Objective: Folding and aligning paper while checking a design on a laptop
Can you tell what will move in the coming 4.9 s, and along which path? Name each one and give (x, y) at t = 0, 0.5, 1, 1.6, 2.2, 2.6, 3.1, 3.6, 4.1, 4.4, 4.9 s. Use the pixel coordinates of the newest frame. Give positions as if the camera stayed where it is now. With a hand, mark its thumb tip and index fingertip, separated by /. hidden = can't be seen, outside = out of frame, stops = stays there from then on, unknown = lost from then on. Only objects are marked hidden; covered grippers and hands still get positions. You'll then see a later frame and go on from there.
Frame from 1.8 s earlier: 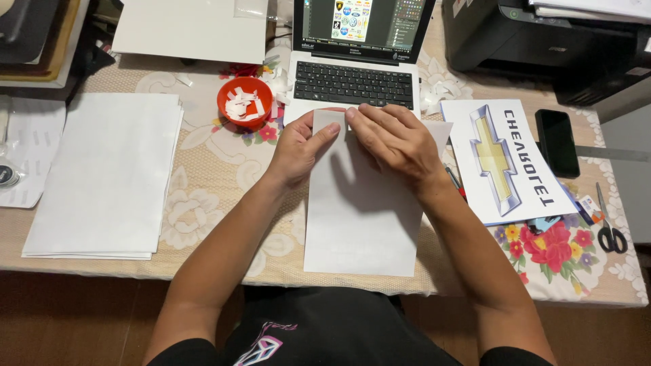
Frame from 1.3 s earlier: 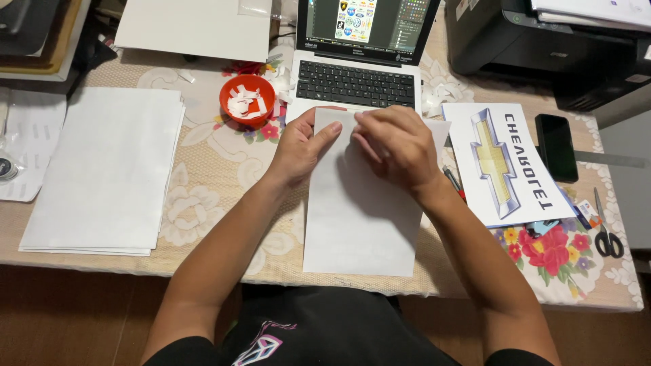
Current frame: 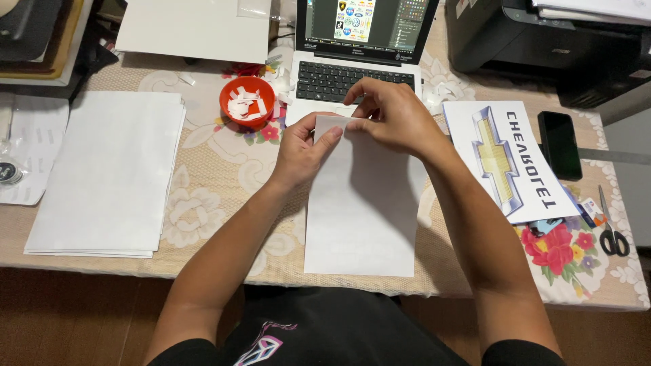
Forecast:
white paper sheet: (364, 196) (363, 196) (363, 196) (364, 194) (355, 188) stops
left hand: (339, 127)/(339, 116) (338, 126)/(338, 116) (338, 125)/(337, 117) (345, 129)/(341, 126) (326, 126)/(322, 126) (323, 136)/(305, 129) (312, 123)/(288, 109) (244, 109)/(250, 102) (252, 116)/(259, 105) (243, 117)/(256, 101) (242, 117)/(252, 107)
right hand: (350, 127)/(347, 103) (355, 119)/(348, 105) (351, 129)/(349, 100) (354, 131)/(352, 95) (381, 139)/(395, 100) (391, 172)/(411, 147) (395, 164)/(414, 144) (397, 155)/(416, 141) stops

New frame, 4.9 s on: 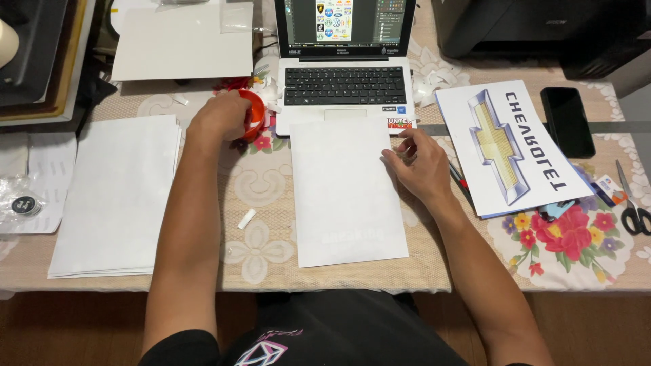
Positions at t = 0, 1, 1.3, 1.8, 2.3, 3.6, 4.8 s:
left hand: (235, 130)/(245, 119) (350, 175)/(342, 171) (353, 178)/(349, 170) (353, 172)/(352, 163) (353, 168)/(354, 161) (355, 172)/(353, 162) (361, 183)/(359, 173)
right hand: (387, 153)/(400, 139) (348, 184)/(351, 164) (349, 180)/(353, 162) (356, 171)/(358, 159) (357, 169)/(358, 157) (359, 169)/(359, 159) (326, 147)/(329, 110)

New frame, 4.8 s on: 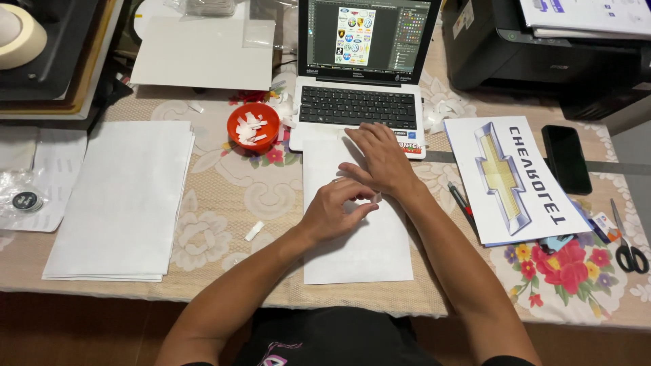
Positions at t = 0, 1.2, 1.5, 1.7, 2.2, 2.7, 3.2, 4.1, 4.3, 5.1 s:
small white adhesive strip: (376, 198) (373, 194) (363, 181) (360, 177) (372, 189) (373, 192) (381, 190) (374, 196) (370, 220) (370, 212)
left hand: (376, 206)/(374, 196) (373, 199)/(372, 190) (363, 186)/(362, 177) (359, 180)/(358, 171) (369, 194)/(371, 184) (370, 195)/(373, 187) (371, 195)/(374, 186) (374, 200)/(376, 191) (366, 189)/(369, 187) (363, 199)/(365, 197)
right hand: (341, 167)/(346, 131) (344, 163)/(352, 132) (357, 162)/(356, 137) (369, 179)/(367, 163) (368, 195)/(372, 176) (370, 197)/(372, 182) (380, 195)/(380, 181) (380, 191)/(378, 187) (379, 187)/(378, 183) (374, 210)/(378, 210)

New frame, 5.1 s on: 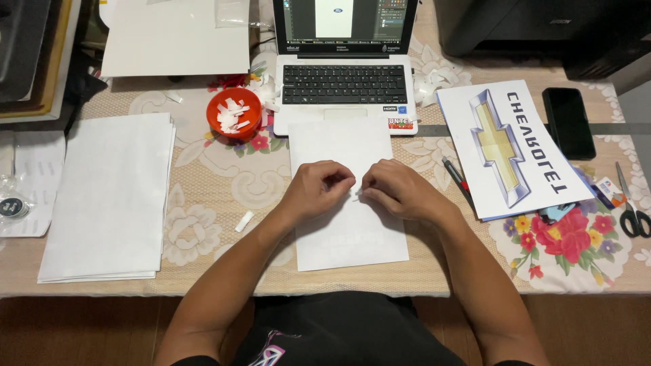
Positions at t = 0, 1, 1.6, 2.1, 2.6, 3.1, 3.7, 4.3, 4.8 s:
white paper sheet: (346, 192) (346, 192) (346, 192) (346, 192) (346, 192) (342, 190) (354, 195) (359, 208) (355, 193)
small white adhesive strip: (358, 194) (360, 191) (355, 184) (381, 141) (384, 135) (387, 130) (414, 111) (414, 112) (402, 101)
left hand: (350, 181)/(353, 179) (356, 193)/(357, 197) (356, 186)/(357, 187) (298, 132)/(299, 134) (247, 76)/(243, 82) (302, 151)/(275, 132) (317, 144)/(313, 140) (329, 148)/(331, 135) (327, 140)/(328, 129)
right hand: (363, 192)/(368, 191) (364, 189)/(363, 188) (355, 191)/(356, 183) (395, 145)/(393, 143) (392, 140)/(390, 146) (400, 143)/(385, 147) (429, 118)/(433, 103) (414, 103)/(399, 103) (403, 94)/(394, 94)

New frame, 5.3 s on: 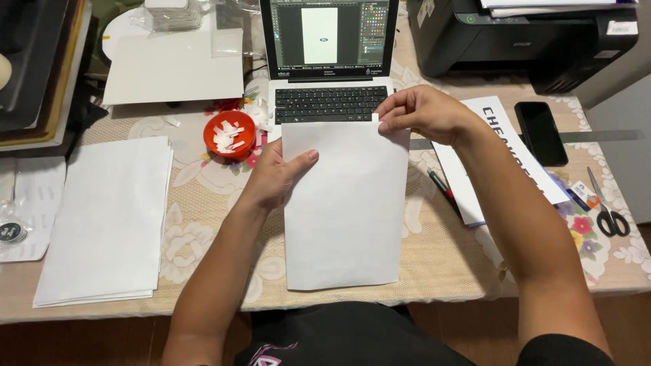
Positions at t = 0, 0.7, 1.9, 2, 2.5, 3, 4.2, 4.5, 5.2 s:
white paper sheet: (345, 203) (345, 206) (338, 195) (334, 191) (308, 159) (312, 156) (343, 188) stops
left hand: (321, 150)/(316, 142) (319, 151)/(315, 142) (308, 145)/(302, 136) (301, 140)/(295, 129) (262, 121)/(253, 113) (282, 139)/(268, 117) (284, 184)/(278, 176) (279, 183)/(265, 172) (218, 144)/(217, 142)
right hand: (385, 131)/(377, 117) (383, 111)/(373, 112) (373, 123)/(370, 105) (373, 129)/(372, 123) (373, 180)/(376, 171) (372, 181)/(374, 163) (378, 157)/(379, 137) (382, 156)/(385, 137) (369, 162)/(371, 160)

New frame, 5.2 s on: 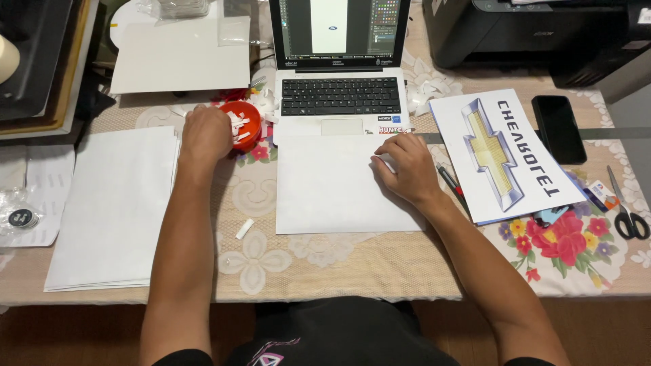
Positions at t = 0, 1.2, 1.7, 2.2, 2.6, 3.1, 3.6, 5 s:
small white adhesive strip: hidden hidden (338, 169) (339, 172) (340, 173) (341, 174) (343, 175) (403, 132)
left hand: (223, 135)/(222, 133) (222, 125)/(227, 122) (331, 172)/(326, 154) (335, 171)/(332, 159) (338, 174)/(331, 161) (338, 177)/(329, 164) (338, 176)/(332, 173) (284, 158)/(277, 146)
right hand: (376, 157)/(377, 155) (364, 164)/(364, 163) (343, 176)/(338, 169) (344, 175)/(340, 170) (342, 176)/(340, 171) (341, 178)/(341, 174) (340, 180)/(343, 173) (410, 132)/(406, 139)

